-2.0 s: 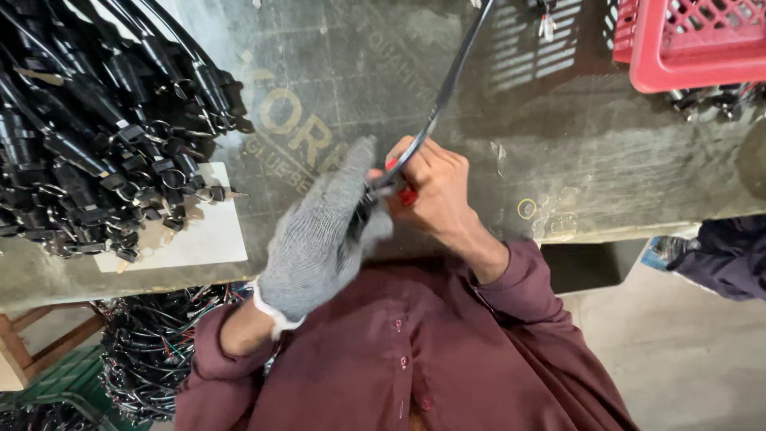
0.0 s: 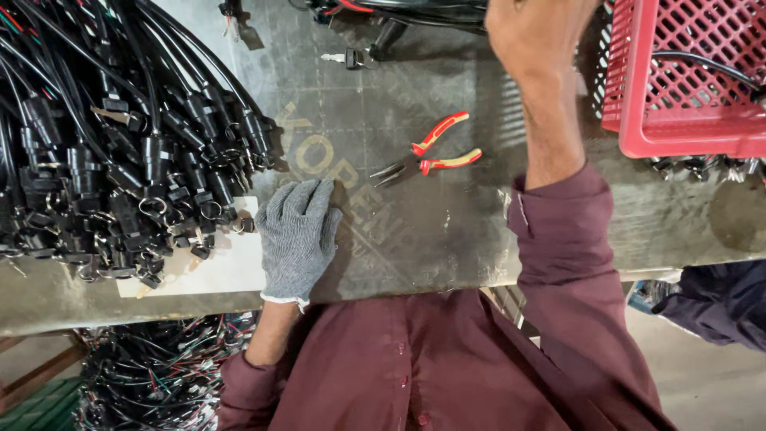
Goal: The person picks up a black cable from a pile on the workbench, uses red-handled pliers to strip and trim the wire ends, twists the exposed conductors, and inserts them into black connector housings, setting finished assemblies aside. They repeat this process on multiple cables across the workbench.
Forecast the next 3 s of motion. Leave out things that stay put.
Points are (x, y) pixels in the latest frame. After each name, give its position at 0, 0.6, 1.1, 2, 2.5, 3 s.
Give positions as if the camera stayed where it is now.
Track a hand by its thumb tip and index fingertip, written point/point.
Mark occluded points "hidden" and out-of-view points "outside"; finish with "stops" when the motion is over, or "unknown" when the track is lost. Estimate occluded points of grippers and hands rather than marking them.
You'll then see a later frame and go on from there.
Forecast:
bunch of black switch cables: hidden hidden hidden (424, 14) (419, 8) outside
left hand: (336, 214)/(328, 182) (337, 213)/(329, 182) (287, 128)/(256, 112) (283, 197)/(255, 159) (274, 40)/outside (267, 38)/outside

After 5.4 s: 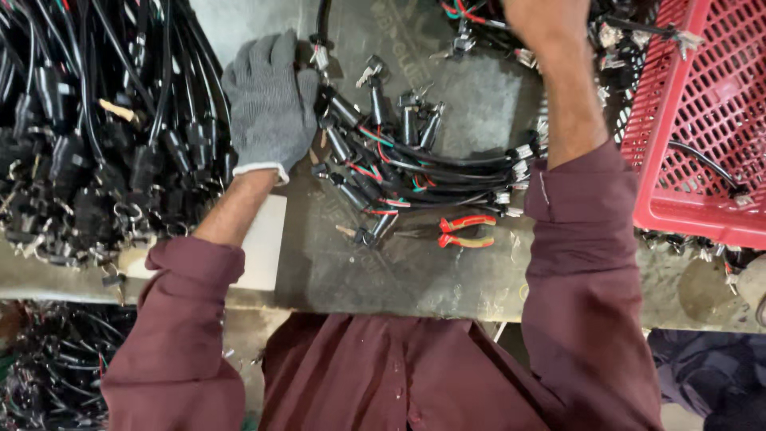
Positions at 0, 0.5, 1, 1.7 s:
left hand: (325, 55)/outside (300, 32)/outside (334, 41)/outside (330, 40)/outside

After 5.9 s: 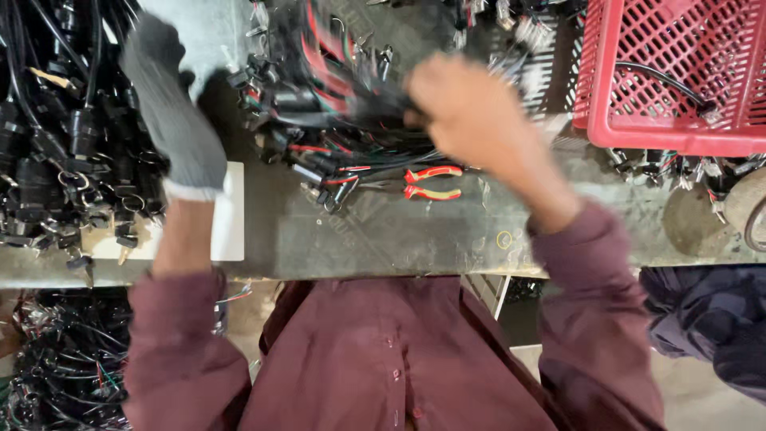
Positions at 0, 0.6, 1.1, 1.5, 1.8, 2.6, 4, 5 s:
black key switch cable: hidden (429, 129) (436, 164) (443, 194) (408, 170) (282, 272) (288, 248) (301, 258)
left hand: (131, 3)/outside (374, 177)/(376, 122) (367, 184)/(368, 145) (422, 212)/(417, 172) (380, 237)/(385, 222) (298, 299)/(306, 272) (367, 263)/(356, 237) (396, 297)/(401, 265)

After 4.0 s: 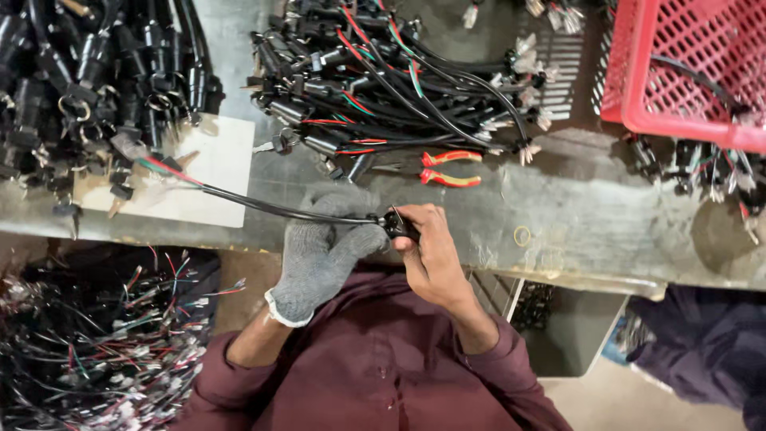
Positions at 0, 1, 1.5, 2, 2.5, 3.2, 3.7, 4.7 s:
red and yellow pliers: (434, 169) (434, 169) (434, 169) (434, 169) (434, 169) (434, 169) (477, 205) (422, 230)
black key switch cable: (293, 214) (306, 229) (282, 226) (286, 211) (297, 213) (322, 117) (413, 139) (452, 161)
left hand: (377, 238)/(369, 208) (407, 278)/(416, 241) (388, 253)/(372, 231) (389, 249)/(378, 204) (408, 274)/(418, 242) (378, 207)/(387, 183) (375, 225)/(383, 215) (406, 253)/(392, 192)
right hand: (396, 238)/(398, 210) (409, 263)/(404, 260) (399, 247)/(392, 222) (400, 242)/(392, 223) (410, 260)/(387, 245) (393, 220)/(409, 188) (432, 219)/(443, 202) (407, 233)/(419, 210)

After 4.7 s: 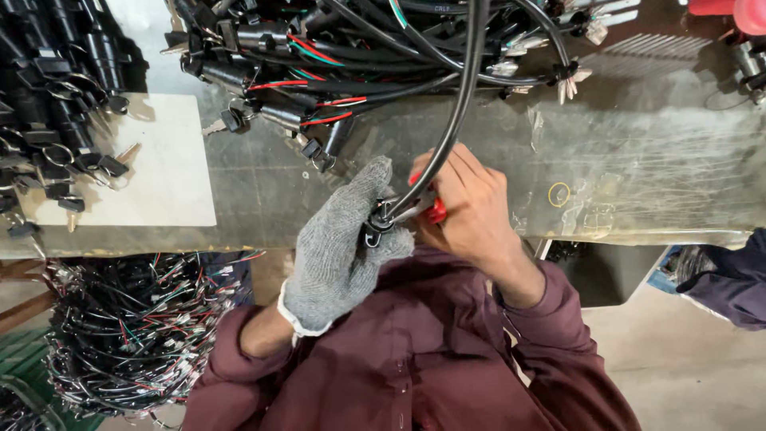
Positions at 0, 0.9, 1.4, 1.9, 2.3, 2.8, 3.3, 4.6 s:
red and yellow pliers: (427, 204) (414, 203) (438, 169) (457, 155) stops
black key switch cable: (461, 108) (516, 152) (323, 76) hidden hidden hidden hidden hidden
black key switch cable: hidden hidden hidden (407, 35) (484, 149) (331, 300) (278, 210) (397, 88)
left hand: (408, 239)/(377, 169) (416, 293)/(430, 211) (328, 190)/(290, 155) (312, 128)/(272, 54) (430, 244)/(427, 238) (420, 254)/(424, 211) (284, 242)/(308, 213) (390, 209)/(411, 206)
right hand: (410, 205)/(421, 178) (386, 211)/(416, 194) (417, 186)/(438, 144) outside (472, 156)/(503, 118) (390, 340)/(364, 303) (405, 250)/(411, 217) (447, 203)/(397, 175)

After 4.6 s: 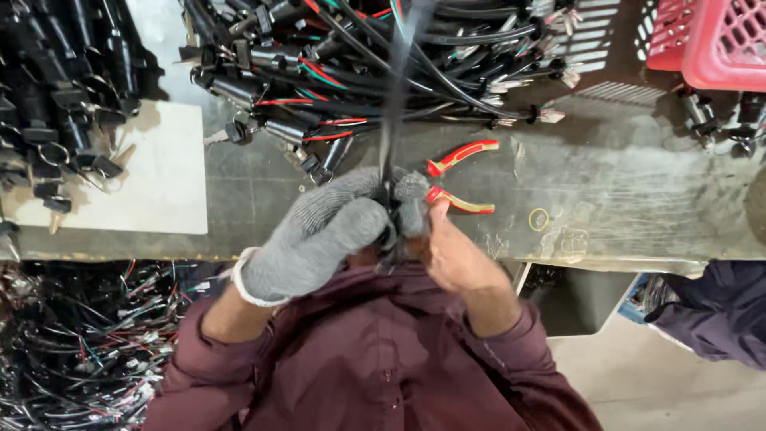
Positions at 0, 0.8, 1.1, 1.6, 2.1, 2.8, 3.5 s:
red and yellow pliers: (443, 180) (443, 180) (443, 180) (443, 180) (443, 180) (437, 184) (430, 218)
black key switch cable: (393, 114) (278, 140) (319, 117) (415, 118) (297, 229) (377, 103) (474, 170)
left hand: (383, 223)/(402, 222) (407, 237)/(402, 191) (406, 229)/(384, 165) (424, 233)/(406, 167) (400, 307)/(413, 278) (375, 209)/(380, 187) (380, 267)/(378, 200)
right hand: (434, 222)/(387, 194) (421, 230)/(413, 197) (413, 228)/(413, 195) (414, 225)/(403, 217) (413, 290)/(373, 243) (412, 210)/(444, 163) (392, 206)/(436, 202)

